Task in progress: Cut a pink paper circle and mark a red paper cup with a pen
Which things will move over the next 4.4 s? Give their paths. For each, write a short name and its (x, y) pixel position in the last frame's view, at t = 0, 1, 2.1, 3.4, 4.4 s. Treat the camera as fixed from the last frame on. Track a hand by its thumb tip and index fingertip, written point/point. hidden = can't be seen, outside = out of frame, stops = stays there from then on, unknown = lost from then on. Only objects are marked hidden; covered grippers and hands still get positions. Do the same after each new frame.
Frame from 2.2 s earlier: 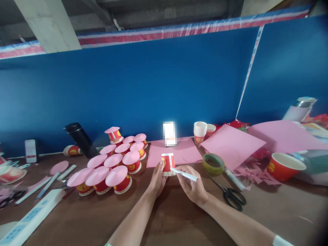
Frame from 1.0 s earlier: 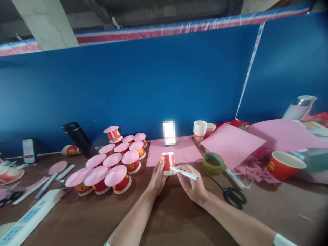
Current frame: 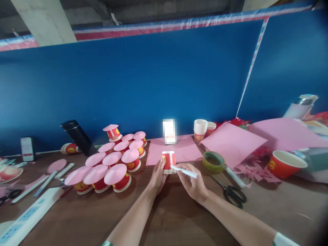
red paper cup with white stripes: (169, 163) (169, 162) (167, 161) (163, 158) (167, 160)
white marker pen: (185, 172) (186, 171) (188, 171) (176, 164) (184, 174)
left hand: (164, 159)/(170, 159) (164, 159)/(169, 158) (161, 158)/(167, 157) (157, 158)/(162, 155) (161, 159)/(167, 158)

